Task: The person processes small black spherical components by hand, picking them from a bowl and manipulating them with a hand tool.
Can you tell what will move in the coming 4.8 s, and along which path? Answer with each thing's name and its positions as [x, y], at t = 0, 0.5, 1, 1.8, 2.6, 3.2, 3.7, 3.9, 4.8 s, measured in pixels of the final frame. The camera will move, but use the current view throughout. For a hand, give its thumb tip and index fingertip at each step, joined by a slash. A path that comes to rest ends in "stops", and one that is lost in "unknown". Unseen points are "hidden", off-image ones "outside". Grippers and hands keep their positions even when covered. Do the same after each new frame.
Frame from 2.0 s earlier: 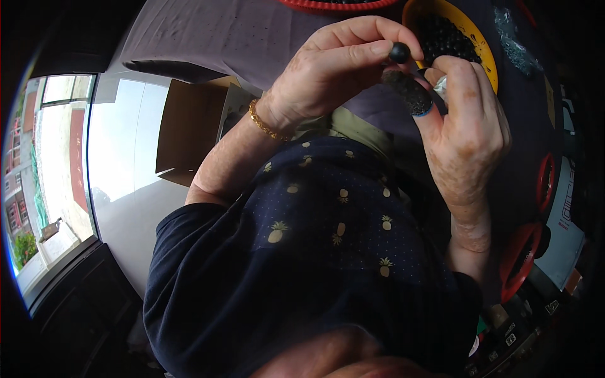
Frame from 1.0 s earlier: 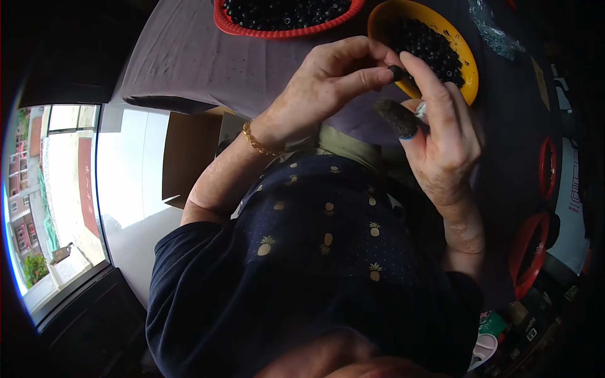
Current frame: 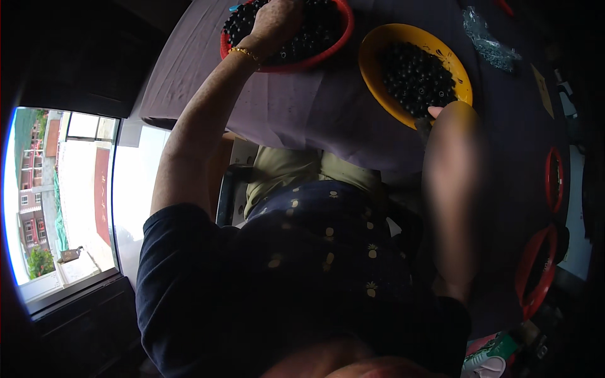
small black ball component: hidden [312, 55] [315, 93] [337, 96] [343, 103] [350, 119] [348, 119] [349, 117] [347, 102]
small knife with white-wrapped handle: [438, 127] [397, 110] [357, 115] [371, 99] [369, 102] [374, 120] [379, 119] [378, 117] [381, 114]
left hand: [297, 13]/[292, 11] [288, 49]/[325, 42] [289, 91]/[324, 83] [318, 92]/[350, 84] [320, 101]/[354, 95] [329, 111]/[359, 111] [329, 106]/[361, 112] [330, 109]/[361, 109] [327, 105]/[358, 95]
right hand: [429, 127]/[432, 107] [368, 110]/[376, 83] [340, 110]/[312, 78] [338, 110]/[364, 77] [341, 114]/[366, 87] [357, 118]/[375, 105] [341, 134]/[373, 106] [343, 129]/[372, 105] [359, 111]/[380, 93]

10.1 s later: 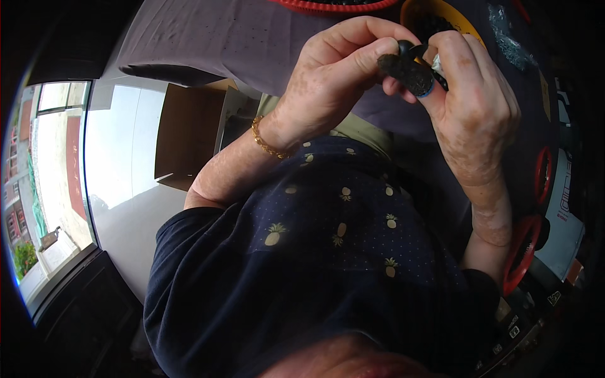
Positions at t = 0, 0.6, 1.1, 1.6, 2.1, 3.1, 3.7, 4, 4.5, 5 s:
small black ball component: [405, 48] [408, 49] [414, 46] [426, 38] hidden hidden hidden hidden hidden hidden
small knife with white-wrapped handle: [436, 61] [430, 68] [435, 102] [488, 93] [494, 107] [454, 77] [442, 15] [445, 20] [459, 42] hidden
left hand: [384, 39]/[414, 39] [390, 43]/[416, 43] [403, 34]/[428, 35] [416, 30]/[435, 36] [419, 24]/[425, 17] outside [366, 8]/outside [383, 14]/outside outside [354, 7]/outside
right hand: [401, 64]/[432, 48] [398, 65]/[429, 52] [424, 80]/[431, 44] [475, 90]/[483, 71] [487, 109]/[489, 85] [438, 77]/[439, 60] [403, 12]/outside [395, 18]/outside [424, 36]/[427, 2] [423, 21]/[435, 12]

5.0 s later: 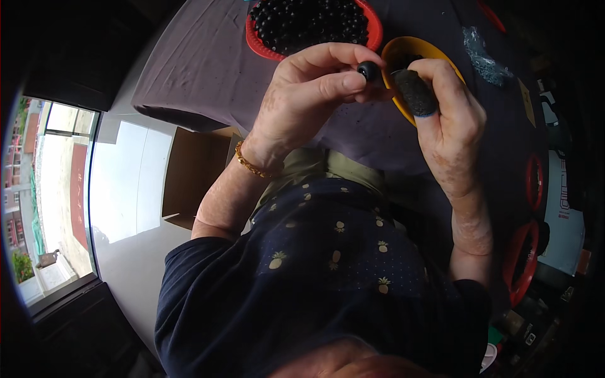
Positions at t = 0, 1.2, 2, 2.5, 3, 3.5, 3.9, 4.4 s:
small black ball component: [368, 71] [375, 92] [376, 116] [379, 111] [380, 109] [380, 108] [379, 113] [391, 95]
small knife with white-wrapped handle: hidden [403, 92] [395, 120] [408, 108] [406, 105] [407, 107] [403, 117] [419, 99]
left hand: [354, 80]/[374, 58] [358, 91]/[384, 81] [349, 103]/[376, 101] [357, 98]/[390, 98] [351, 94]/[381, 91] [352, 95]/[383, 92] [357, 98]/[385, 101] [378, 87]/[400, 86]
right hand: [406, 82]/[415, 75] [368, 101]/[399, 79] [377, 112]/[394, 101] [369, 118]/[406, 96] [372, 111]/[404, 98] [370, 115]/[408, 103] [372, 118]/[404, 105] [377, 112]/[411, 85]

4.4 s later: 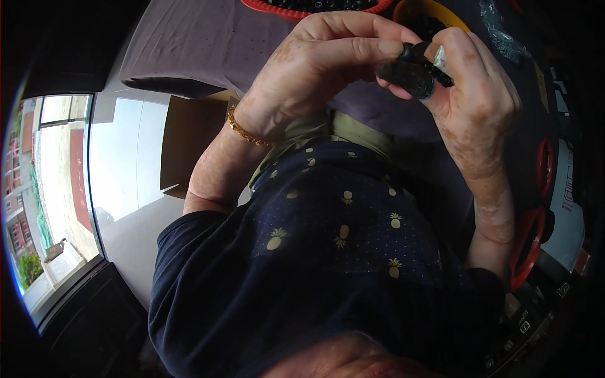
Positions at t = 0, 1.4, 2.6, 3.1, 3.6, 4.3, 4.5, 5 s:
small black ball component: [406, 50] [406, 36] [404, 56] [413, 53] [412, 44] [420, 44] [416, 43] [417, 26]
small knife with white-wrapped handle: [440, 58] [446, 48] [436, 61] [441, 58] [442, 52] [450, 54] [447, 52] [457, 37]
left hand: [391, 39]/[417, 42] [395, 43]/[410, 24] [394, 50]/[412, 44] [400, 47]/[427, 33] [403, 43]/[420, 35] [409, 43]/[425, 33] [406, 45]/[422, 34] [409, 37]/[416, 12]
right hand: [390, 69]/[430, 41] [396, 52]/[442, 34] [391, 67]/[437, 45] [391, 65]/[435, 42] [392, 62]/[438, 46] [397, 59]/[442, 41] [397, 62]/[441, 46] [404, 54]/[444, 17]

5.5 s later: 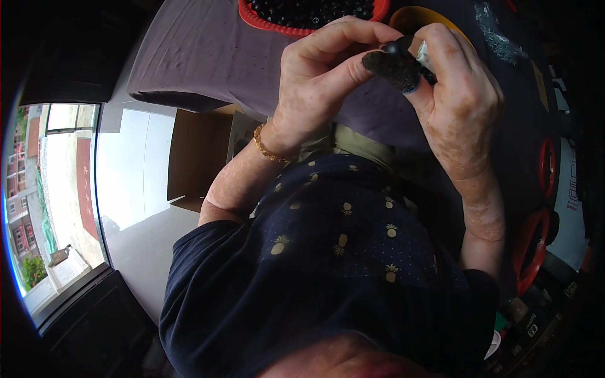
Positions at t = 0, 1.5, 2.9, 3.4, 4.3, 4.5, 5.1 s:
small black ball component: [391, 49] [399, 54] [414, 62] [417, 66] [421, 69] stops
small knife with white-wrapped handle: [423, 53] [415, 87] [444, 73] [445, 75] [441, 86] [449, 85] [443, 80]
left hand: [382, 63]/[392, 36] [385, 45]/[406, 36] [404, 60]/[421, 56] [405, 63]/[425, 60] [414, 61]/[430, 63] [410, 61]/[429, 65] [409, 63]/[429, 66]
right hand: [380, 59]/[416, 43] [428, 78]/[402, 38] [420, 73]/[442, 57] [418, 77]/[443, 63] [431, 79]/[451, 75] [428, 81]/[454, 78] [416, 79]/[446, 79]

